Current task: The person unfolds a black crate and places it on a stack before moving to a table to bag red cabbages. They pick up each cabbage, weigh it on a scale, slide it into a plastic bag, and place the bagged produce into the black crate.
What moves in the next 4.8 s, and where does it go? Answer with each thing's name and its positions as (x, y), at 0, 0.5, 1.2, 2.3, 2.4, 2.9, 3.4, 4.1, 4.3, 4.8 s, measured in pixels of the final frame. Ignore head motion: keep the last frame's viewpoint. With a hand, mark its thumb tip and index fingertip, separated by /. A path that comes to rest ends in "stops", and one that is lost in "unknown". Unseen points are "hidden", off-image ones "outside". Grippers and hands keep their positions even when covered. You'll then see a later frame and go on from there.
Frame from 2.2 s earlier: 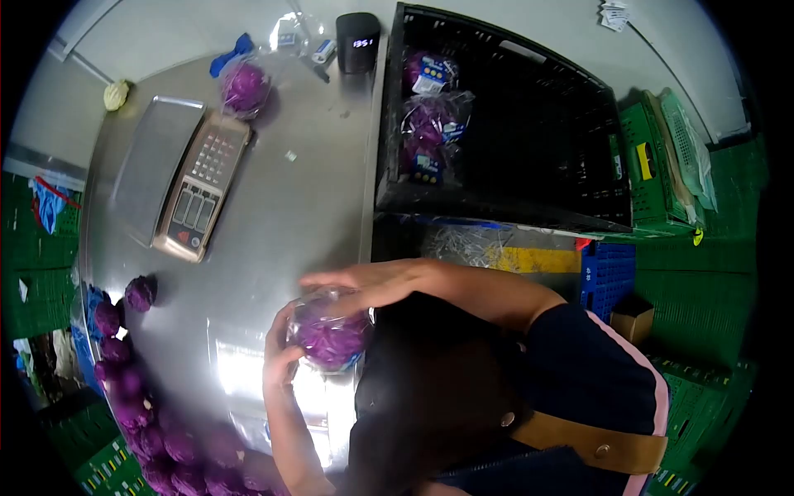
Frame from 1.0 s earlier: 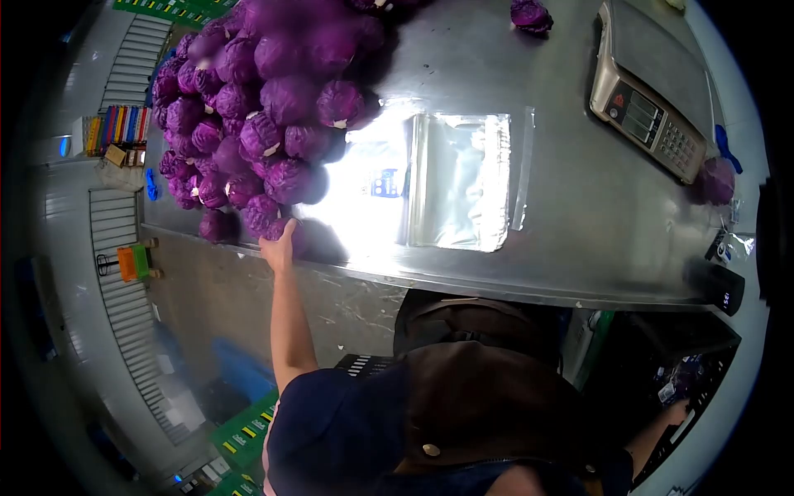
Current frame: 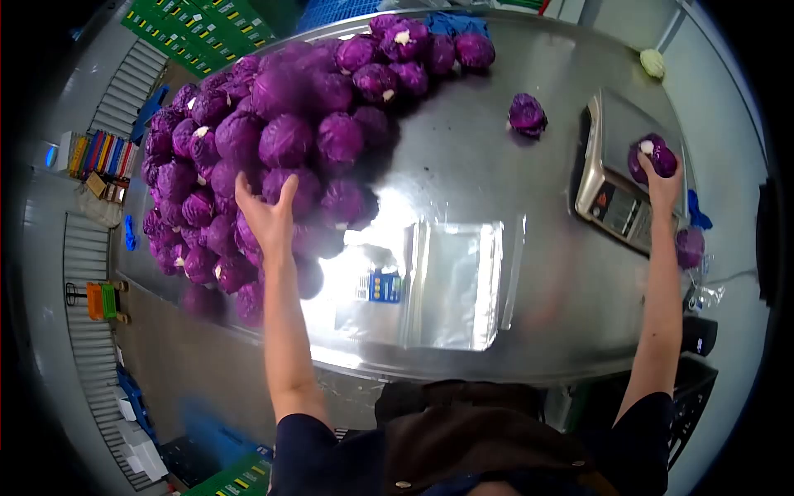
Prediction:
red cabbage: (287, 140) (286, 138) (575, 315) (474, 316) (474, 321) (518, 341) (623, 329) (605, 313) stops
clear plastic bag with label: (419, 285) (419, 285) (441, 285) (426, 282) (431, 287) (481, 312) (578, 326) (577, 328) (578, 328) (573, 336)
left hand: (295, 177)/(247, 171) (284, 136)/(261, 130) (506, 301)/(484, 294) (410, 284)/(417, 285) (410, 288)/(417, 288) (504, 337)/(505, 330) (543, 352)/(538, 328) (555, 343)/(550, 349) (554, 338)/(552, 343) (554, 345)/(547, 356)
right hand: (643, 158)/(667, 154) (651, 170)/(665, 156) (556, 336)/(592, 300) (492, 324)/(472, 302) (496, 331)/(479, 303) (538, 346)/(523, 335) (602, 344)/(616, 325) (557, 376)/(569, 371) (556, 374)/(569, 369) (616, 458)/(615, 455)

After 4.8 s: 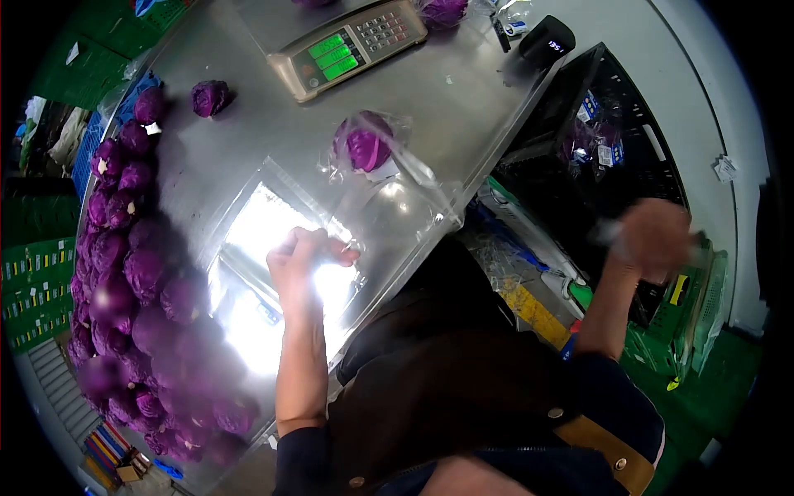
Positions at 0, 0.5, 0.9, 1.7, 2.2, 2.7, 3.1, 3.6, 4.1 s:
red cabbage: (313, 2) (313, 2) (313, 2) (313, 2) (313, 2) outside outside outside (349, 36)
red cabbage: (363, 141) (363, 141) (392, 195) (400, 217) (503, 197) (586, 162) (597, 151) stops
clear plastic bag with label: (378, 186) (380, 179) (388, 201) (408, 216) (493, 198) (589, 166) (599, 157) stops
left hand: (318, 232)/(326, 245) (324, 240)/(303, 219) (315, 209)/(327, 222) (406, 235)/(401, 193) (471, 160)/(475, 165) (362, 207)/(347, 207) (316, 224)/(305, 239) (278, 256)/(287, 265) (269, 257)/(273, 253)
right hand: (563, 227)/(557, 225) (414, 178)/(408, 164) (449, 161)/(447, 172) (405, 228)/(401, 189) (542, 244)/(556, 156) (614, 168)/(601, 168) (617, 143)/(624, 144) (302, 7)/outside (333, 8)/(324, 17)

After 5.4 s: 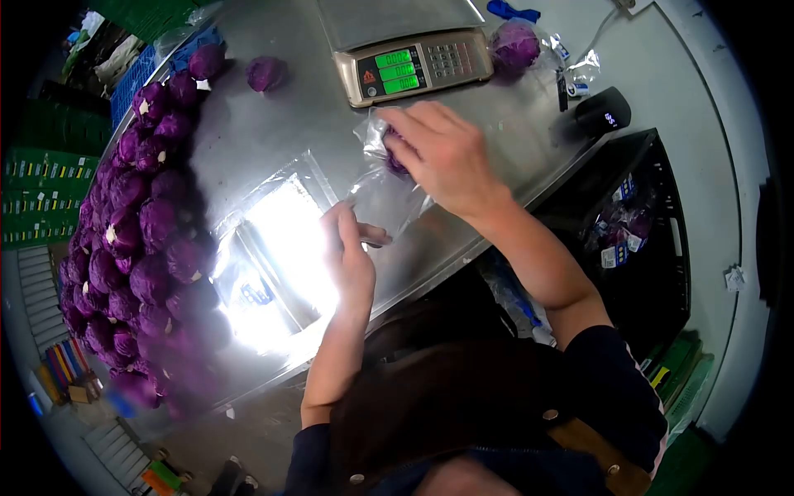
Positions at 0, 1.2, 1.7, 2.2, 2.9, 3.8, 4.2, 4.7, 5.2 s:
red cabbage: (401, 151) (413, 186) (413, 186) (415, 196) (430, 263) (637, 282) (614, 241) hidden hidden
clear plastic bag with label: (387, 192) (406, 232) (404, 231) (405, 235) (434, 262) (637, 285) (615, 245) hidden hidden
clear plastic bag with label: (273, 267) (273, 267) (273, 267) (273, 267) (273, 267) (273, 267) (287, 263) (264, 276) (247, 286)
left hand: (345, 210)/(349, 201) (339, 251)/(346, 259) (329, 286)/(331, 287) (360, 264)/(369, 258) (426, 279)/(422, 234) (478, 239)/(463, 224) (341, 245)/(320, 252) (304, 258)/(300, 270) (283, 270)/(290, 269)
right hand: (404, 139)/(391, 115) (386, 314)/(391, 306) (494, 288)/(497, 261) (456, 273)/(447, 258) (483, 250)/(472, 264) (650, 284)/(639, 272) (599, 266)/(595, 272) (231, 222)/(202, 158) (126, 249)/(98, 233)

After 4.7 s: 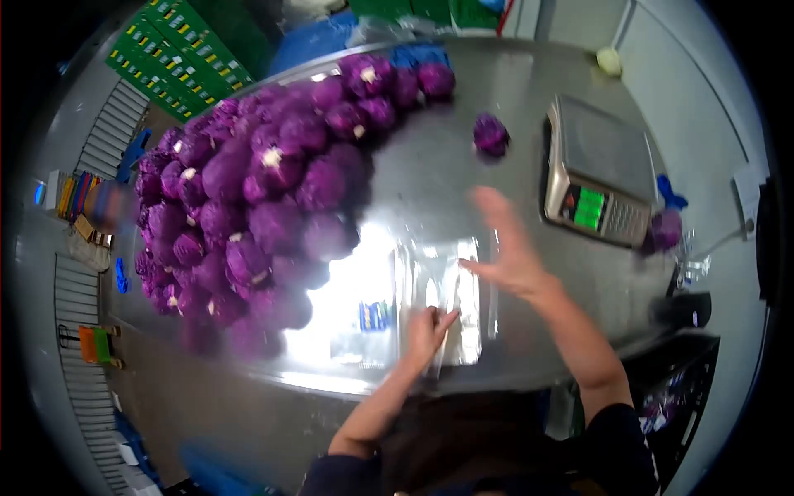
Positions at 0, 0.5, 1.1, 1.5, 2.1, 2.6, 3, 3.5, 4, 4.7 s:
red cabbage: hidden (263, 180) (477, 338) (518, 335) (581, 282) (572, 292) (572, 292) (572, 292) (547, 340) (542, 358)
clear plastic bag with label: (409, 308) (388, 306) (429, 296) (505, 297) (578, 310) (560, 326) (556, 329) (564, 330) (546, 342) (546, 358)
left hand: (455, 315)/(439, 321) (428, 313)/(430, 315) (452, 304)/(460, 303) (502, 322)/(506, 318) (536, 332)/(529, 299) (528, 336)/(525, 334) (517, 329)/(518, 322) (490, 323)/(495, 297) (516, 311)/(509, 325) (529, 306)/(527, 314)
right hand: (468, 264)/(484, 196) (279, 183)/(259, 145) (511, 326)/(480, 313) (543, 342)/(535, 323) (566, 327)/(578, 295) (575, 375)/(582, 362) (628, 426)/(626, 419) (580, 359)/(601, 338) (580, 357)/(569, 366) (597, 353)/(594, 355)

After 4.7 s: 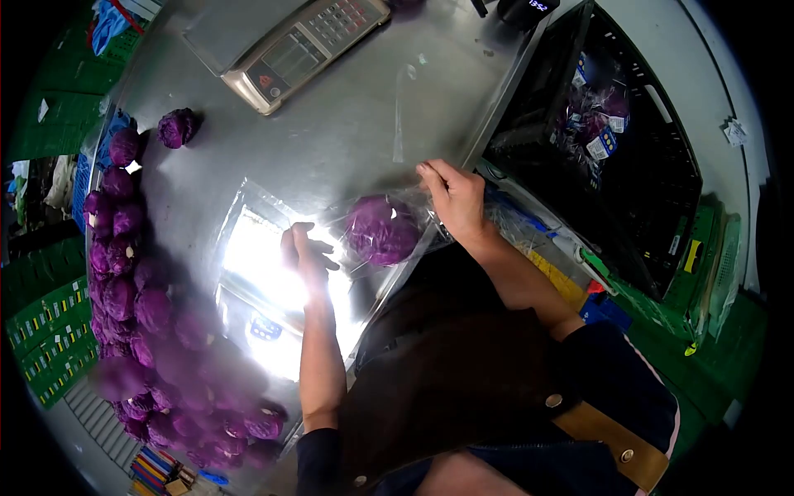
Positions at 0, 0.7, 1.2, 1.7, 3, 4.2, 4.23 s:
red cabbage: (382, 229) (381, 228) (389, 245) (512, 209) (625, 141) stops
red cabbage: hidden hidden hidden hidden (145, 320) (317, 310) (320, 304)
clear plastic bag with label: (380, 229) (379, 230) (388, 247) (501, 209) (626, 146) stops
left hand: (296, 224)/(313, 224) (305, 225)/(320, 230) (361, 253)/(355, 221) (488, 196)/(482, 164) (298, 270)/(293, 285) (275, 280)/(282, 271) (275, 281)/(283, 271)
right hand: (423, 168)/(424, 171) (417, 166)/(423, 172) (411, 222)/(400, 199) (556, 272)/(574, 157) (600, 26)/(602, 6) (300, 290)/(293, 285) (305, 286)/(296, 280)

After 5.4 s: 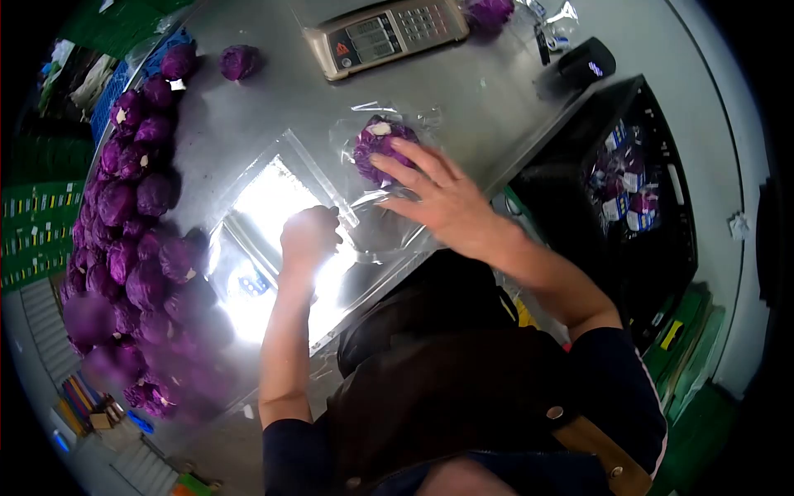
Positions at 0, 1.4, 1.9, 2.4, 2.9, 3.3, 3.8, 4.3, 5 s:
red cabbage: (386, 151) (378, 182) (378, 182) (378, 182) (378, 182) (388, 229) (387, 229) (387, 244) (649, 248)
clear plastic bag with label: (382, 186) (393, 223) (393, 227) (387, 221) (391, 230) (399, 231) (396, 232) (411, 251) (663, 246)
left hand: (339, 214)/(330, 218) (333, 268)/(341, 260) (340, 277)/(346, 264) (328, 282)/(334, 269) (342, 245)/(352, 229) (278, 181)/(302, 182) (323, 200)/(327, 205) (403, 257)/(393, 204) (495, 193)/(479, 171)
right hand: (416, 207)/(392, 198) (359, 291)/(360, 283) (372, 297)/(371, 287) (489, 326)/(482, 318) (441, 242)/(429, 232) (487, 147)/(469, 144) (466, 206)/(456, 224) (403, 229)/(397, 201) (667, 260)/(658, 249)

